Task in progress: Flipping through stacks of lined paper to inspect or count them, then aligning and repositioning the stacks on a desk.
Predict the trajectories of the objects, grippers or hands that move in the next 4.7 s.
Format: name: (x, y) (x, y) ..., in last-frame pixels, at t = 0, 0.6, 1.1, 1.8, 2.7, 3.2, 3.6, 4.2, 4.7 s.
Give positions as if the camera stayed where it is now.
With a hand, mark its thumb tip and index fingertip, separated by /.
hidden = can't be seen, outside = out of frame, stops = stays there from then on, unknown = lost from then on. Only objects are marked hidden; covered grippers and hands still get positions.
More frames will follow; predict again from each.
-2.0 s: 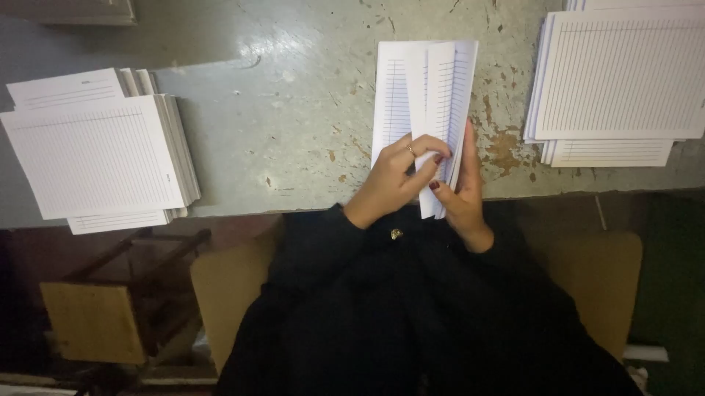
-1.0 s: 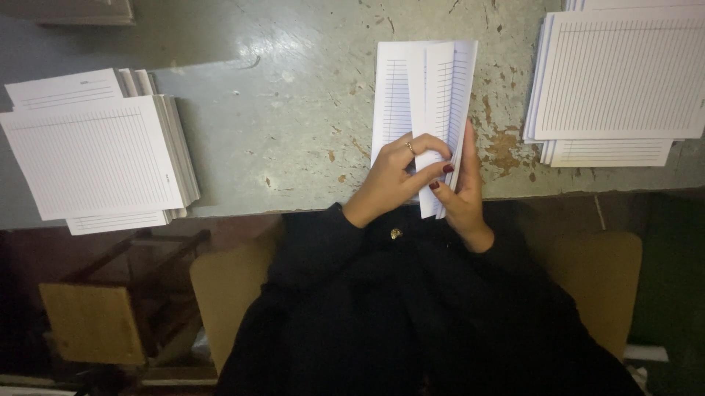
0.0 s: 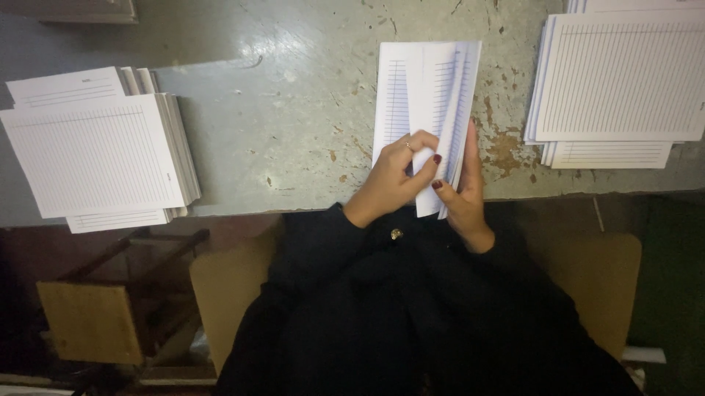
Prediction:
left hand: (439, 158)/(444, 151) (448, 165)/(448, 161) (448, 166)/(452, 158) (439, 156)/(438, 157) (449, 166)/(452, 157) (450, 166)/(452, 157) (450, 165)/(454, 156) (431, 158)/(447, 127) (452, 169)/(447, 161)

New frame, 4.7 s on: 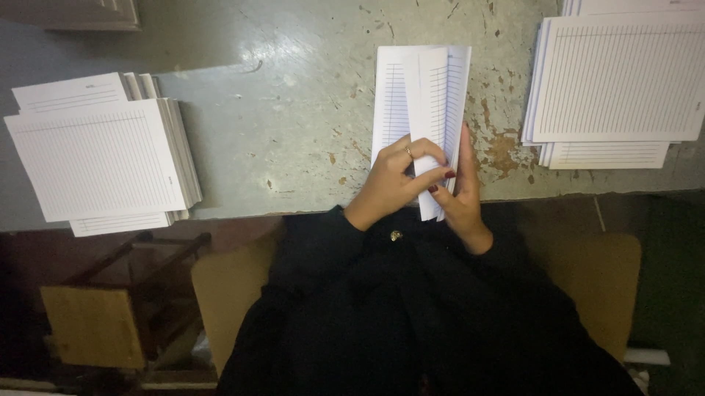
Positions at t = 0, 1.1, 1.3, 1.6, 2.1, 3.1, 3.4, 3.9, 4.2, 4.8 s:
thin batch of lined paper: (412, 119) (413, 118) (413, 118) (411, 122) (420, 141) (280, 150) (493, 128) (633, 89) stops
stack of lined paper: (428, 130) (429, 129) (431, 131) (446, 170) (446, 170) (446, 170) (446, 170) (446, 170) (446, 170) (443, 208)
left hand: (450, 170)/(445, 162) (446, 165)/(451, 156) (440, 165)/(442, 159) (414, 153)/(416, 154) (381, 163)/(333, 124) (279, 193)/(271, 175) (457, 225)/(461, 180) (447, 175)/(451, 144) (439, 165)/(431, 126) (430, 198)/(430, 157)
right hand: (437, 184)/(472, 126) (438, 182)/(473, 125) (435, 180)/(470, 125) (482, 166)/(541, 121) (446, 166)/(455, 136) (347, 185)/(349, 157) (548, 157)/(573, 134) (657, 134)/(697, 121) (670, 194)/(656, 197) (463, 208)/(464, 200)

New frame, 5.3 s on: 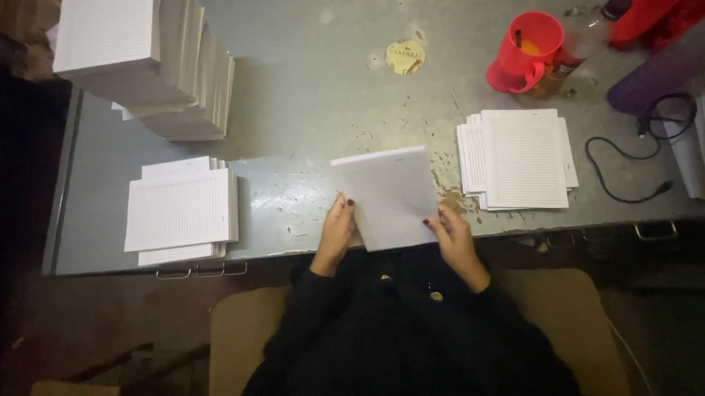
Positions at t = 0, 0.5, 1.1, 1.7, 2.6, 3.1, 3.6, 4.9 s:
stack of lined paper: (389, 198) (398, 191) (402, 198) (398, 177) (383, 175) (380, 171) (380, 161) (381, 157)
left hand: (350, 199)/(350, 183) (350, 213)/(365, 204) (354, 212)/(367, 200) (361, 186)/(341, 164) (389, 181)/(404, 181) (404, 199)/(399, 182) (404, 194)/(403, 181) (402, 191)/(403, 178)
right hand: (425, 217)/(426, 205) (422, 202)/(428, 188) (428, 207)/(426, 198) (417, 204)/(423, 190) (394, 210)/(415, 176) (386, 214)/(412, 177) (389, 215)/(418, 178) (393, 214)/(419, 176)

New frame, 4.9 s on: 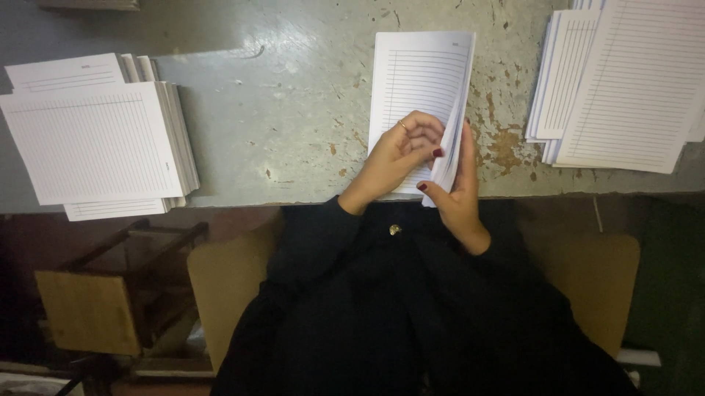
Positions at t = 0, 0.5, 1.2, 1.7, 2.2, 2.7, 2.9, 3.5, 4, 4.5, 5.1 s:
left hand: (439, 148)/(443, 126) (449, 154)/(452, 139) (448, 153)/(450, 139) (448, 154)/(451, 140) (441, 149)/(447, 134) (448, 155)/(453, 145) (449, 155)/(453, 145) (446, 150)/(453, 143) (440, 151)/(444, 144) (447, 155)/(450, 145) (449, 156)/(450, 145)

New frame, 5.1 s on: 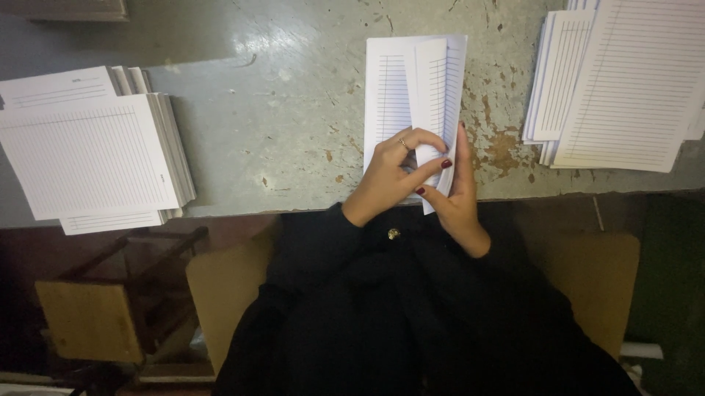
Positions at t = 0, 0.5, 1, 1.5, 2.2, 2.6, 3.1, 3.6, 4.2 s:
left hand: (445, 161)/(446, 149) (443, 160)/(447, 148) (424, 155)/(444, 151) (449, 164)/(445, 152) (444, 163)/(445, 154) (436, 155)/(433, 112) (447, 163)/(445, 151) stops

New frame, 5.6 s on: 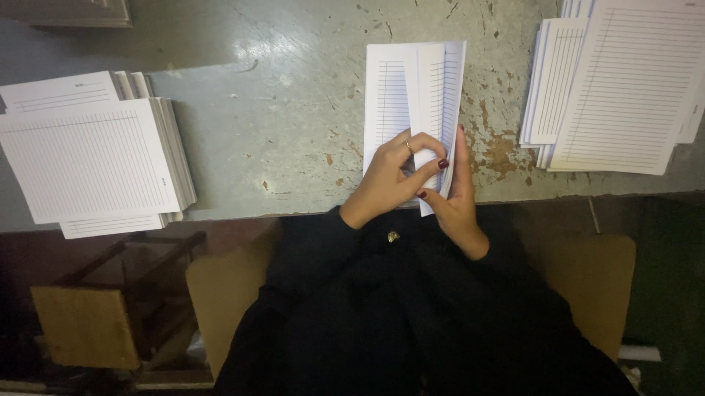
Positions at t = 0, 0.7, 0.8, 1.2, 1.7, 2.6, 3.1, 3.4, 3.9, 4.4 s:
left hand: (442, 162)/(446, 155) (435, 157)/(433, 153) (439, 170)/(440, 146) (412, 168)/(435, 157) (454, 172)/(443, 163) (439, 170)/(434, 162) (432, 165)/(433, 150) stops
right hand: (421, 186)/(466, 130) (420, 188)/(462, 129) (421, 196)/(461, 130) (433, 196)/(464, 129) (422, 196)/(461, 132) (428, 182)/(449, 132) stops

